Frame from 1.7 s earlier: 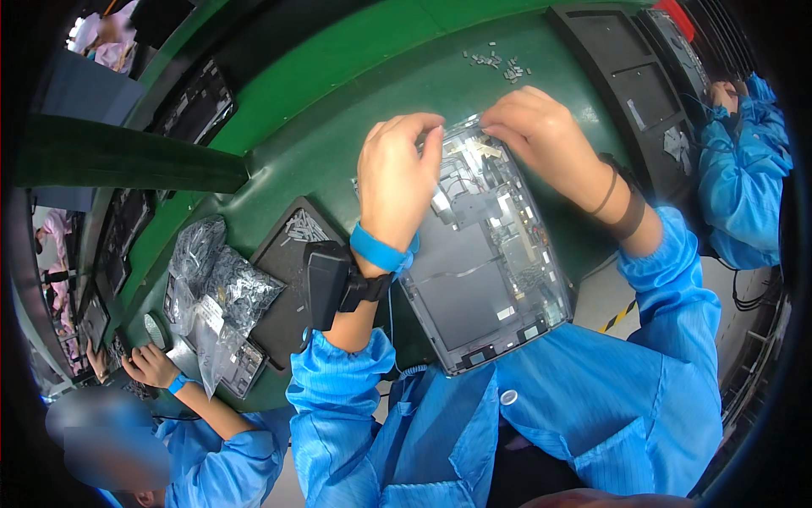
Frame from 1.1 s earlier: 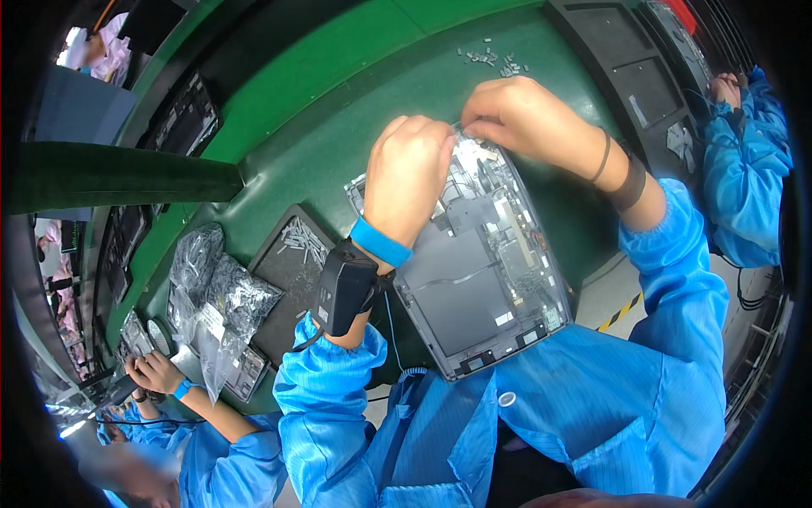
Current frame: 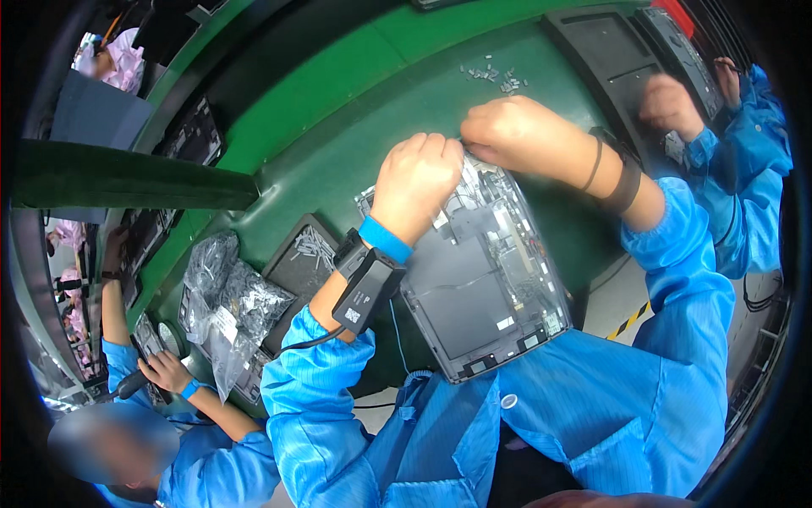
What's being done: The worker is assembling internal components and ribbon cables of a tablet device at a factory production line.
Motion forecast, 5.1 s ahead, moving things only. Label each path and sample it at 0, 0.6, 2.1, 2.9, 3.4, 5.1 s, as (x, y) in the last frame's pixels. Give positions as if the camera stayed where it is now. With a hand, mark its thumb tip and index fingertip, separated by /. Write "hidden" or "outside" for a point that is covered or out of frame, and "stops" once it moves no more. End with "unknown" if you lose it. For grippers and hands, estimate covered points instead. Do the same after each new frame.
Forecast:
dark gray speaker module: (472, 225) (474, 226) (495, 211) (499, 231) (506, 239) (493, 215)
left hand: (455, 160)/(445, 162) (447, 240)/(438, 224) (480, 225)/(459, 177) (480, 235)/(485, 203) (491, 244)/(492, 229) (477, 215)/(464, 212)
right hand: (477, 148)/(486, 142) (493, 242)/(486, 209) (509, 215)/(497, 188) (508, 233)/(499, 214) (512, 241)/(510, 227) (500, 244)/(497, 190)

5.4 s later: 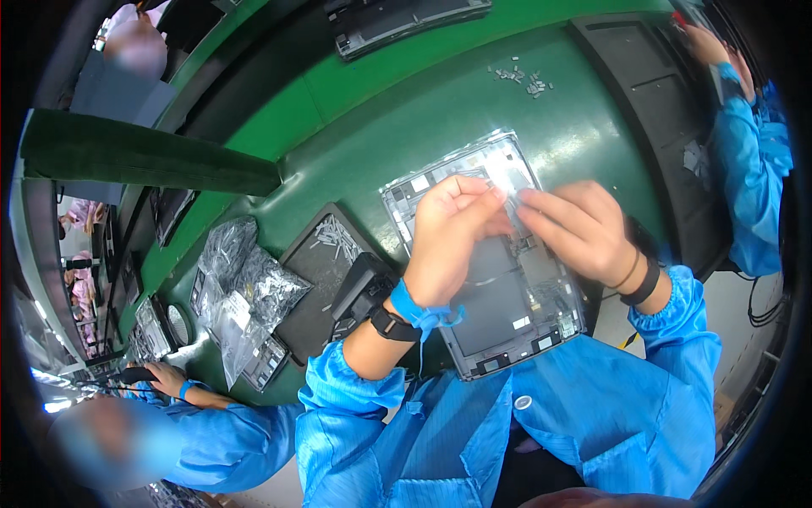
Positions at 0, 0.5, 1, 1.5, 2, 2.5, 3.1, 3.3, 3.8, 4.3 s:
dark gray speaker module: (515, 203) (504, 159) (488, 156) (515, 133) (509, 145) (502, 159) (499, 152) (495, 159) (520, 185) (525, 180)
left hand: (493, 189)/(493, 190) (468, 148)/(471, 133) (471, 157)/(482, 138) (501, 153)/(488, 136) (464, 174)/(459, 159) (477, 180)/(471, 172) (481, 143)/(486, 131) (480, 145)/(487, 133) (495, 144)/(494, 128) (489, 143)/(491, 123)
right hand: (544, 231)/(530, 207) (535, 187)/(525, 171) (523, 190)/(508, 177) (542, 144)/(528, 137) (518, 167)/(506, 157) (530, 194)/(519, 178) (529, 187)/(515, 168) (526, 192)/(509, 177) (550, 219)/(535, 201) (553, 212)/(539, 195)

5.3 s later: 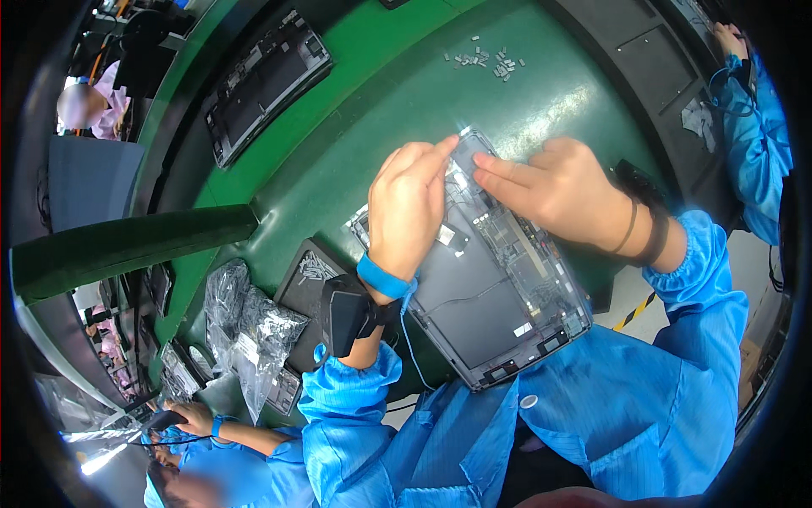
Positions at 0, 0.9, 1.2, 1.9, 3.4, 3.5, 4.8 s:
open gray tablet chassis: (472, 260) (472, 260) (472, 260) (472, 260) (472, 265) (473, 268) (347, 298)
dark gray speaker module: (472, 155) (474, 153) (469, 152) (473, 161) (496, 163) (497, 166) (334, 181)
left hand: (443, 161)/(453, 139) (451, 163)/(453, 150) (445, 164)/(450, 145) (448, 199)/(443, 186) (446, 339)/(408, 294) (443, 339)/(405, 295) (333, 367)/(348, 327)
right hand: (513, 191)/(491, 176) (518, 183)/(497, 171) (512, 185)/(495, 173) (506, 174)/(487, 152) (547, 265)/(538, 176) (546, 273)/(539, 178) (306, 171)/(245, 155)

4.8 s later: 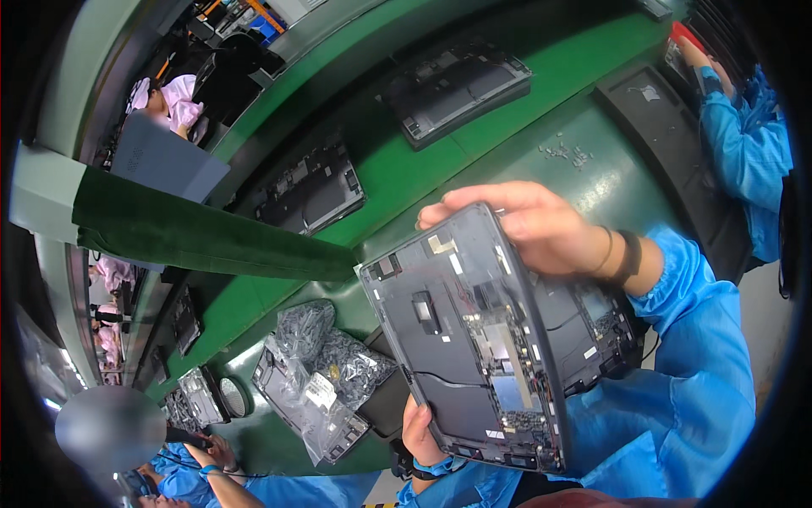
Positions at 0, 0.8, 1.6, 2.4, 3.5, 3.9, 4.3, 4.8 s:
open gray tablet chassis: (463, 337) (490, 330) (434, 359) (490, 324) (453, 266) (377, 162) (348, 138) (332, 178)
dark gray speaker module: (475, 236) (503, 214) (408, 271) (456, 212) (429, 179) hidden hidden hidden
open gray tablet chassis: (308, 190) (308, 190) (282, 220) (450, 64) (389, 102) (456, 28) (530, 72) (546, 245)
open gray tablet chassis: (457, 91) (457, 91) (457, 91) (457, 91) (402, 140) (470, 73) (562, 199) (563, 442)
left hand: (419, 409)/(432, 375) (443, 402)/(451, 367) (442, 428)/(416, 401) (473, 387)/(450, 349) (448, 311)/(430, 281) (385, 174)/(367, 174) (371, 137)/(370, 146) (529, 234)/(470, 208)
right hand: (506, 217)/(437, 197) (518, 149)/(453, 162) (316, 187)/(330, 162) (511, 36)/(504, 34) (432, 56)/(430, 59) (536, 16)/(526, 17) (631, 84)/(610, 76) (628, 265)/(621, 221)

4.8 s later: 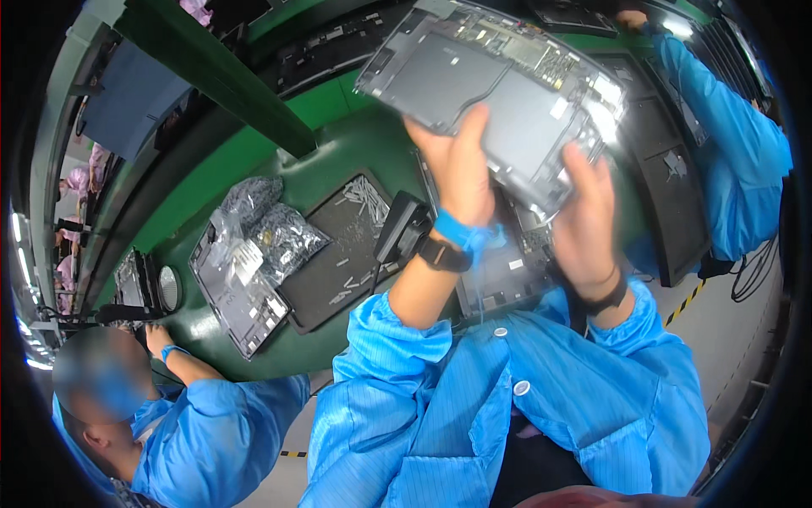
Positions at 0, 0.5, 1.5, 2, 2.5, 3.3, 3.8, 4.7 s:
open gray tablet chassis: (492, 99) (509, 237) (497, 216) stops
small gray button piece: hidden hidden (541, 105) (536, 103) (539, 101) (525, 88) (516, 80) (533, 109)
left hand: (481, 102)/(435, 85) (488, 252)/(463, 210) (379, 264)/(374, 241) (450, 213)/(462, 190) (532, 151)/(520, 109) (520, 147)/(519, 117) (522, 150)/(519, 112) (368, 250)/(367, 243)
right hand: (574, 146)/(570, 121) (573, 232)/(572, 189) (552, 117)/(548, 113) (541, 109)/(538, 99) (544, 104)/(541, 100) (465, 116)/(464, 110) (526, 91)/(519, 78) (542, 122)/(539, 112)

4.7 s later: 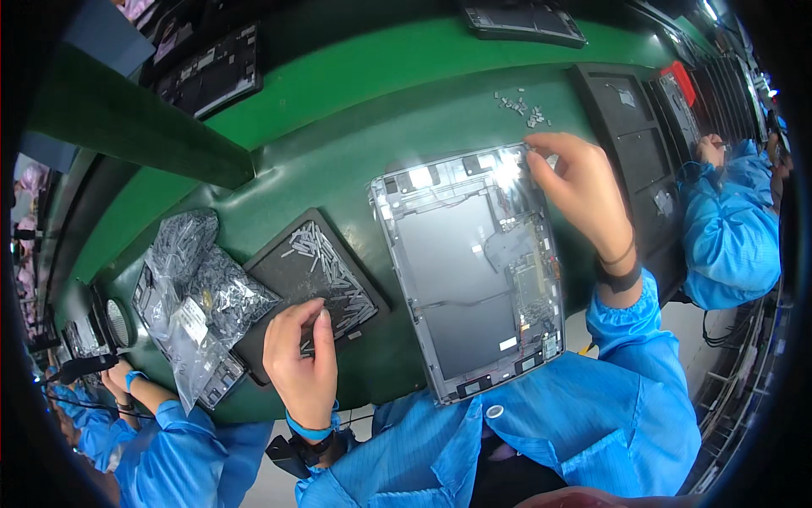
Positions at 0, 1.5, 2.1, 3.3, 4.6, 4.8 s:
thin gray button strip: hidden (283, 254) (422, 277) (472, 143) hidden hidden
left hand: (317, 316)/(315, 306) (285, 262)/(282, 259) (410, 292)/(414, 266) (469, 154)/(467, 134) (476, 157)/(472, 140) (477, 157)/(480, 146)
right hand: (536, 161)/(533, 144) (534, 164)/(535, 152) (525, 162)/(524, 152) (550, 144)/(538, 128) (514, 157)/(525, 157) (505, 150)/(514, 147)

